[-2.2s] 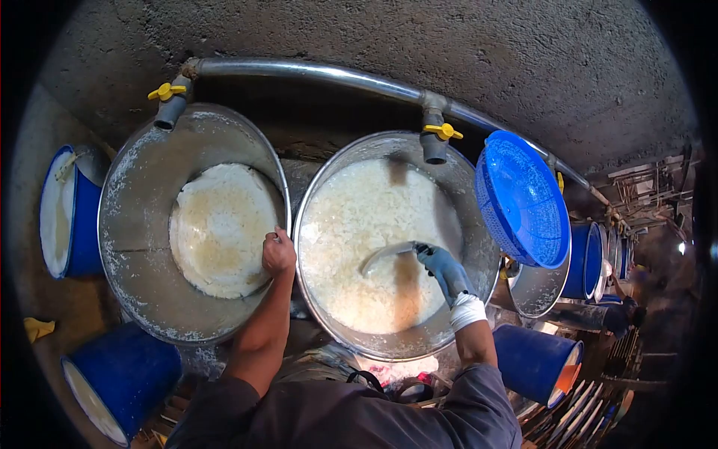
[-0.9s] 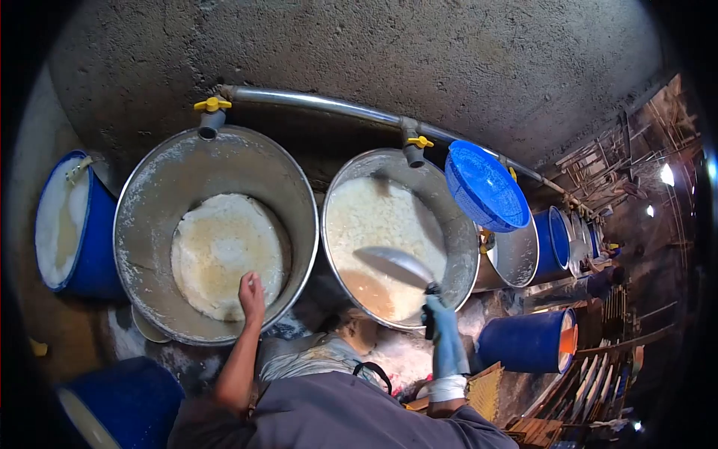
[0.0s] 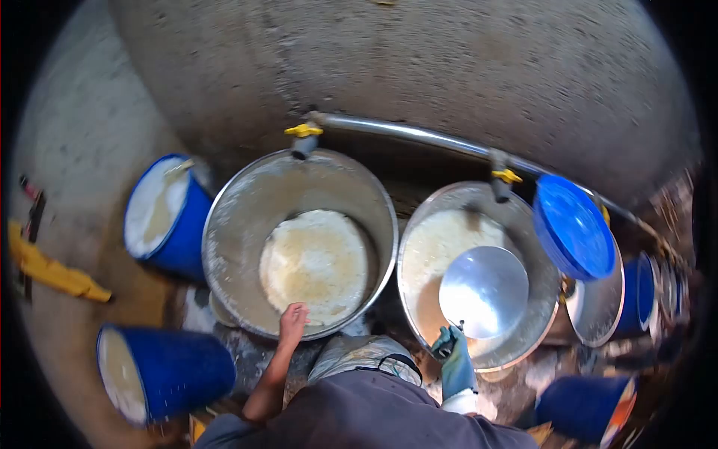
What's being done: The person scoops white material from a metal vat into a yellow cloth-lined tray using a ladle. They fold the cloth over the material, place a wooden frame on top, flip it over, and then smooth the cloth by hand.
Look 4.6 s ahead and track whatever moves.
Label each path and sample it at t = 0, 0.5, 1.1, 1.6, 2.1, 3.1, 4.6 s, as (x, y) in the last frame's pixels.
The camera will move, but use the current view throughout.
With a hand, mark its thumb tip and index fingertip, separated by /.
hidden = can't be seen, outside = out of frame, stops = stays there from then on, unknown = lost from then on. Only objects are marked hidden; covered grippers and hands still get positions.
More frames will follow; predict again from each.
wide metal ladle with black handle: (484, 292) (380, 214) (219, 357) hidden hidden hidden hidden
left hand: (303, 305)/(304, 303) (286, 375)/(285, 373) outside/(245, 446) unknown
right hand: (451, 324)/(448, 327) (390, 282)/(382, 286) (216, 331)/(213, 323) unknown

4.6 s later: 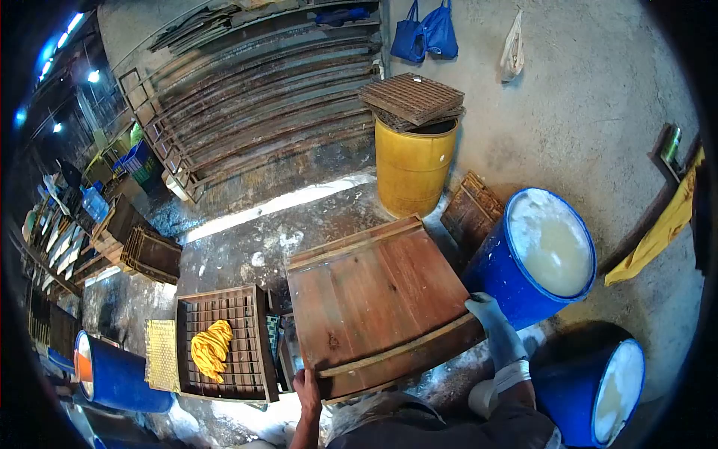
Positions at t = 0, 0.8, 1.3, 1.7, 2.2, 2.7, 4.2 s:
flat wooden board with battens: (376, 303) (377, 304) (364, 303) (325, 305) (307, 310) (307, 310) hidden
slatted wooden tray with grid: (222, 342) (222, 342) (222, 342) (222, 342) (232, 346) (233, 348) (379, 295)
yellow cloth: (211, 349) (211, 349) (211, 349) (211, 349) (210, 349) (210, 348) (358, 299)
left hand: (308, 365)/(314, 373) (328, 367)/(311, 350) (322, 372)/(308, 355) (241, 368)/(238, 361) (180, 342)/(179, 346) (189, 353)/(186, 356) (284, 312)/(290, 319)
right hand: (466, 300)/(467, 296) (475, 302)/(479, 293) (454, 304)/(464, 291) (288, 346)/(286, 332) (251, 340)/(258, 337) (250, 342)/(260, 333) (465, 258)/(456, 263)

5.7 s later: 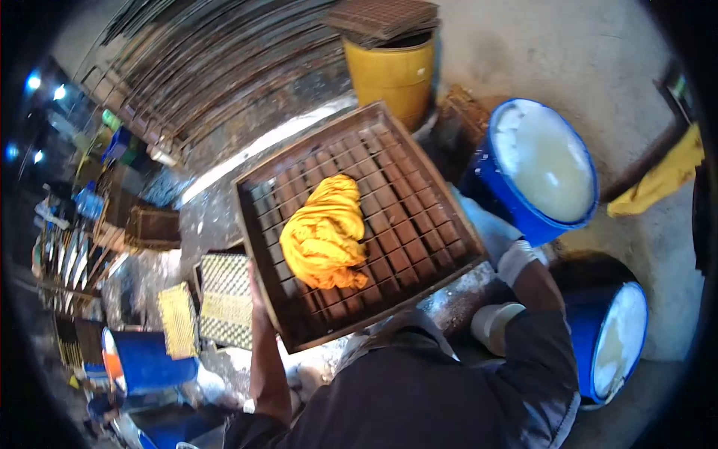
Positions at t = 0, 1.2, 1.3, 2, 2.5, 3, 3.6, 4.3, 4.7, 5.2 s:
yellow cloth: (326, 236) (312, 250) (310, 250) (394, 285) (418, 355) (425, 392) (406, 381) (290, 379) (381, 393) (358, 383)
left hand: (249, 261)/(273, 249) (317, 270)/(303, 266) (291, 273)/(284, 274) (296, 326)/(288, 299) (294, 262)/(309, 241) (460, 360)/(480, 363) (395, 444)/(403, 442) (72, 328)/(76, 305) (200, 354)/(191, 335) (199, 359)/(199, 349)
right hand: (449, 182)/(433, 192) (326, 250)/(296, 213) (318, 241)/(297, 209) (501, 223)/(505, 198) (536, 377)/(553, 351) (441, 377)/(464, 355) (456, 338)/(471, 324) (518, 339)/(525, 326) (574, 353)/(589, 337) (571, 363)/(593, 345)

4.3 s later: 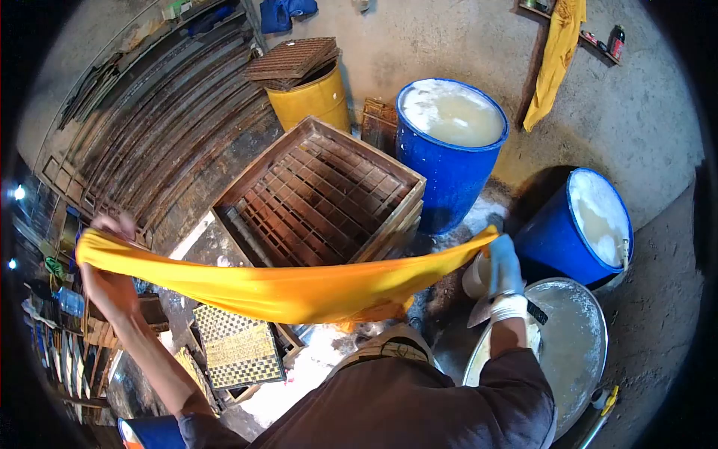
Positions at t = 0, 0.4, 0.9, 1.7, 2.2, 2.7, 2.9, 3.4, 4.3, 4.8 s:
yellow cloth: (297, 290) (390, 290) (367, 291) (174, 167) (274, 194) (298, 201) (313, 212) (315, 214) (314, 222) (302, 209)
left hand: (87, 245)/(101, 219) (210, 330)/(199, 309) (210, 347)/(209, 337) unknown
right hand: (490, 234)/(490, 223) (534, 198)/(537, 182) (532, 198)/(532, 168) unknown

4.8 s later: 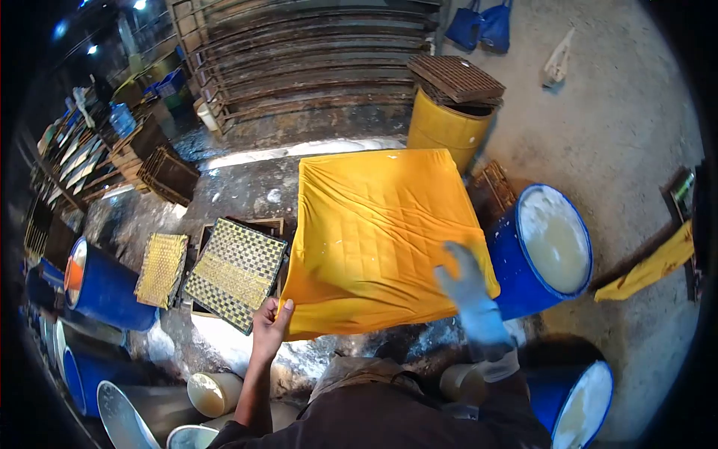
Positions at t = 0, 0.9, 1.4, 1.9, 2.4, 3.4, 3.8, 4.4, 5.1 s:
yellow cloth: (387, 241) (369, 226) (378, 227) (385, 230) (377, 247) (392, 233) (416, 230) (402, 232) (402, 236)
left hand: (287, 300)/(287, 308) (296, 187)/(298, 187) (295, 135)/(293, 131) (303, 169)/(302, 157) (381, 194)/(378, 186) (444, 191)/(437, 176) (472, 235)/(473, 227) (435, 268)/(424, 267) (410, 282)/(399, 284)
right hand: (442, 267)/(449, 246) (316, 233)/(314, 219) (309, 184)/(312, 177) (450, 147)/(452, 137) (443, 166)/(441, 156) (497, 267)/(493, 257) (529, 297)/(527, 292) (507, 317)/(514, 312) (499, 331)/(504, 327)

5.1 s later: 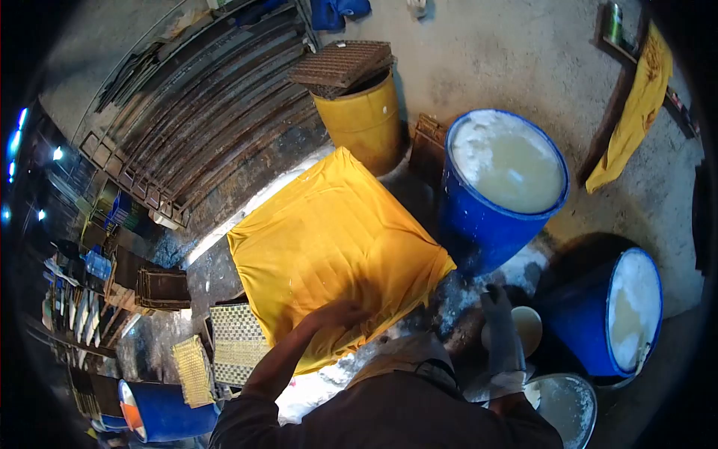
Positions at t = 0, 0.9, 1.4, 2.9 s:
wide metal ladle with black handle: hidden (503, 381) (548, 428) (518, 401)
left hand: (355, 298)/(349, 304) (355, 322)/(357, 323) (509, 388)/(506, 389) (540, 382)/(559, 363)
right hand: (484, 293)/(489, 284) (515, 396)/(519, 392) (513, 443)/(516, 442) (495, 409)/(493, 413)

